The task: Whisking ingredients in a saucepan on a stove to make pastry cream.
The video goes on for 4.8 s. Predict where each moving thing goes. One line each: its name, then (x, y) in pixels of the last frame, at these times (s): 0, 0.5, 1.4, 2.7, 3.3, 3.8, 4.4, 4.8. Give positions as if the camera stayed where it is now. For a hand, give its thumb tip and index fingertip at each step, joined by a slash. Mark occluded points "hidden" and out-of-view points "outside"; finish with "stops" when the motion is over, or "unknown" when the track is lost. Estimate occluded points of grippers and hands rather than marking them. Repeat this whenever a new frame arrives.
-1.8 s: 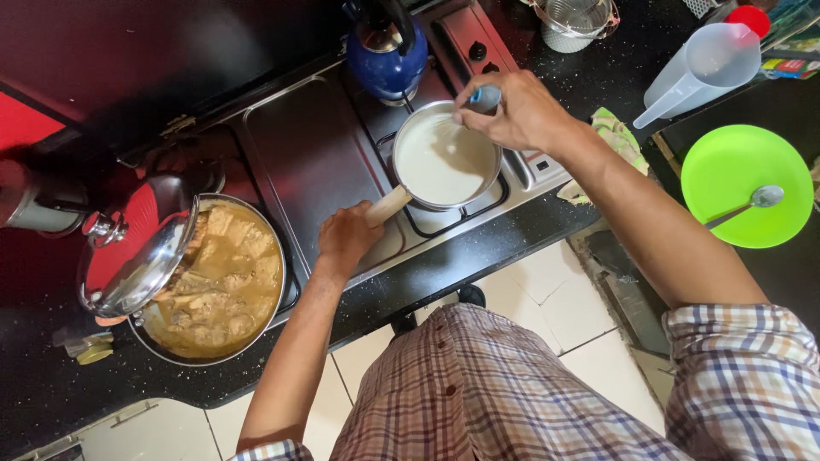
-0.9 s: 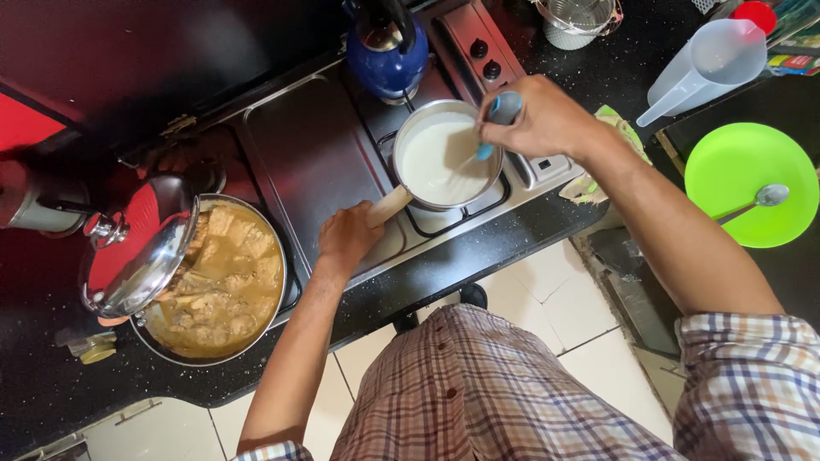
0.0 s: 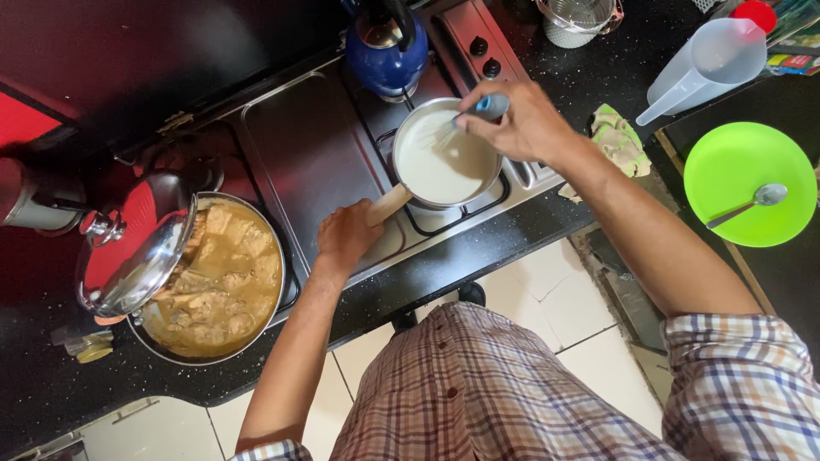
wire whisk with blue and grey handle: (461, 119) (471, 115) (486, 150) (510, 143) (523, 152) (495, 133) (492, 122) (512, 129)
left hand: (378, 228)/(371, 213) (379, 228)/(371, 210) (380, 227)/(375, 214) (402, 225)/(372, 200) (441, 459)/(423, 343) outside/(434, 417) (388, 398)/(426, 387) (408, 236)/(390, 217)
right hand: (462, 127)/(466, 119) (471, 120)/(479, 116) (488, 134)/(486, 131) (514, 121)/(512, 122) (538, 127)/(534, 128) (511, 116)/(507, 115) (504, 114)/(505, 113) (506, 115)/(515, 116)

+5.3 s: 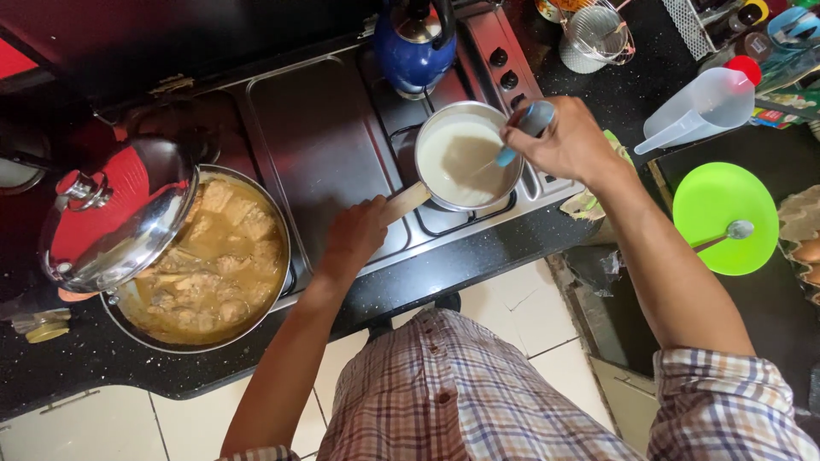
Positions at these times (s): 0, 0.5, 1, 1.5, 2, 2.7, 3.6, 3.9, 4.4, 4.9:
wire whisk with blue and grey handle: (509, 154) (496, 158) (488, 156) (480, 143) (497, 132) (488, 153) (508, 145) (476, 144) (498, 141) (515, 146)
left hand: (383, 226)/(381, 208) (380, 225)/(379, 205) (374, 224)/(374, 206) (373, 222)/(373, 206) (370, 217)/(371, 207) stops
right hand: (504, 136)/(508, 133) (502, 146)/(499, 140) (498, 149)/(495, 143) (485, 148)/(486, 136) (499, 133)/(501, 128) (495, 148)/(494, 138) (508, 159)/(503, 146) (480, 150)/(479, 134) (504, 147)/(508, 138) (514, 149)/(517, 143)

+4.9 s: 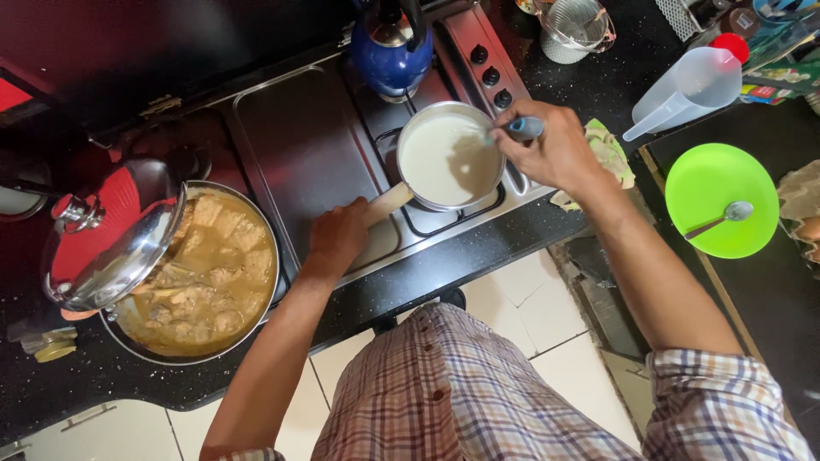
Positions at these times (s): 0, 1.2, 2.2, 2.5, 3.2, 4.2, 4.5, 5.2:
wire whisk with blue and grey handle: (497, 134) (485, 136) (497, 163) (462, 159) (479, 126) (499, 151) (462, 153) (476, 162)
right hand: (496, 138)/(500, 131) (488, 145)/(488, 133) (498, 165)/(495, 155) (471, 175)/(467, 155) (482, 134)/(498, 121) (498, 152)/(506, 144) (472, 155)/(478, 146) (484, 156)/(490, 150)

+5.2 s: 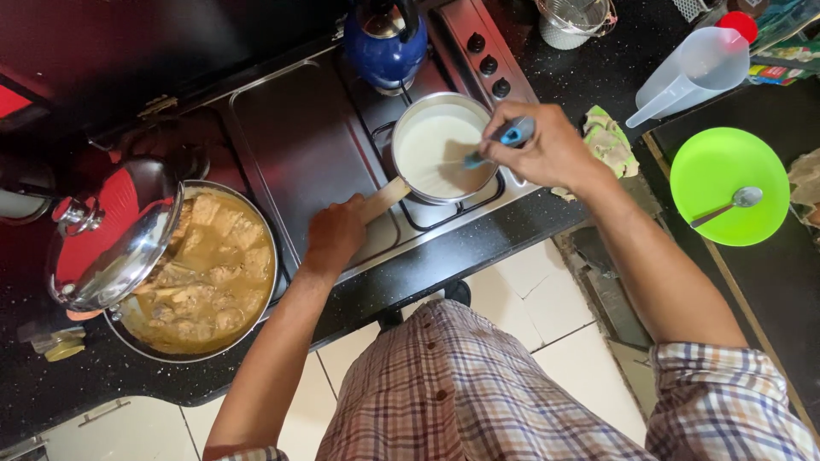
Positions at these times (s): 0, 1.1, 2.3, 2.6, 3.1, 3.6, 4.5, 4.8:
wire whisk with blue and grey handle: (479, 156) (467, 153) (470, 157) (486, 123) (492, 133) (492, 150) (460, 135) (498, 137)
right hand: (487, 151)/(493, 144) (474, 152)/(478, 142) (478, 155)/(482, 145) (484, 126)/(499, 119) (491, 132)/(500, 128) (492, 139)/(501, 133) (465, 134)/(477, 123) (495, 136)/(503, 125)

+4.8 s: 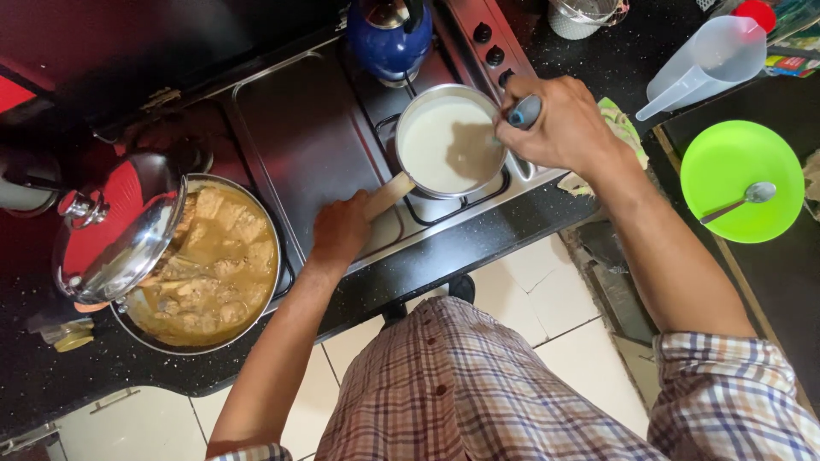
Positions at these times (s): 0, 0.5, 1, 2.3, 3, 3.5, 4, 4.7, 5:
wire whisk with blue and grey handle: (502, 131) (481, 149) (461, 144) (492, 147) (486, 117) (493, 126) (488, 140) (479, 127) (461, 150)
right hand: (499, 129)/(507, 118) (480, 141)/(484, 129) (464, 146)/(471, 130) (490, 135)/(498, 133) (488, 117)/(496, 117) (487, 124)/(501, 124) (484, 143)/(491, 133) (476, 138)/(485, 124) (469, 145)/(469, 134)

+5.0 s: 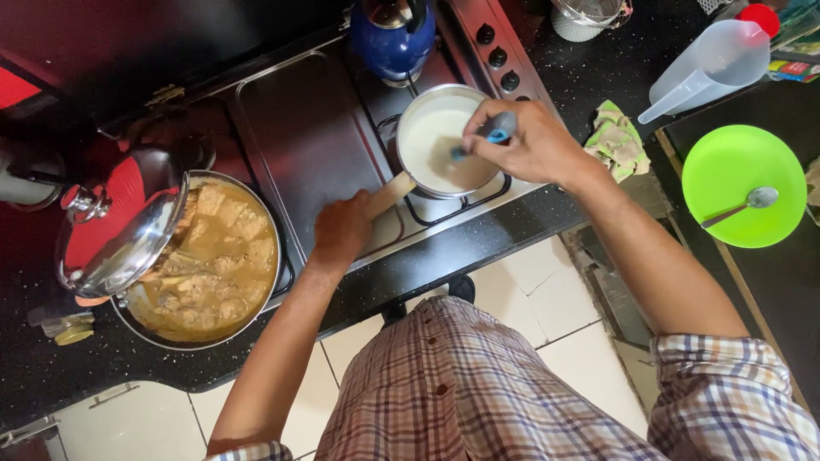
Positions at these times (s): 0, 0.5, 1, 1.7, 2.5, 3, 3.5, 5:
wire whisk with blue and grey handle: (465, 150) (457, 146) (458, 133) (473, 149) (480, 119) (491, 126) (484, 147) (483, 149)
right hand: (473, 145)/(473, 134) (463, 149)/(465, 138) (459, 143)/(467, 128) (474, 135)/(478, 128) (481, 126)/(490, 118) (484, 131)/(491, 122) (481, 132)/(487, 131) (507, 135)/(505, 137)

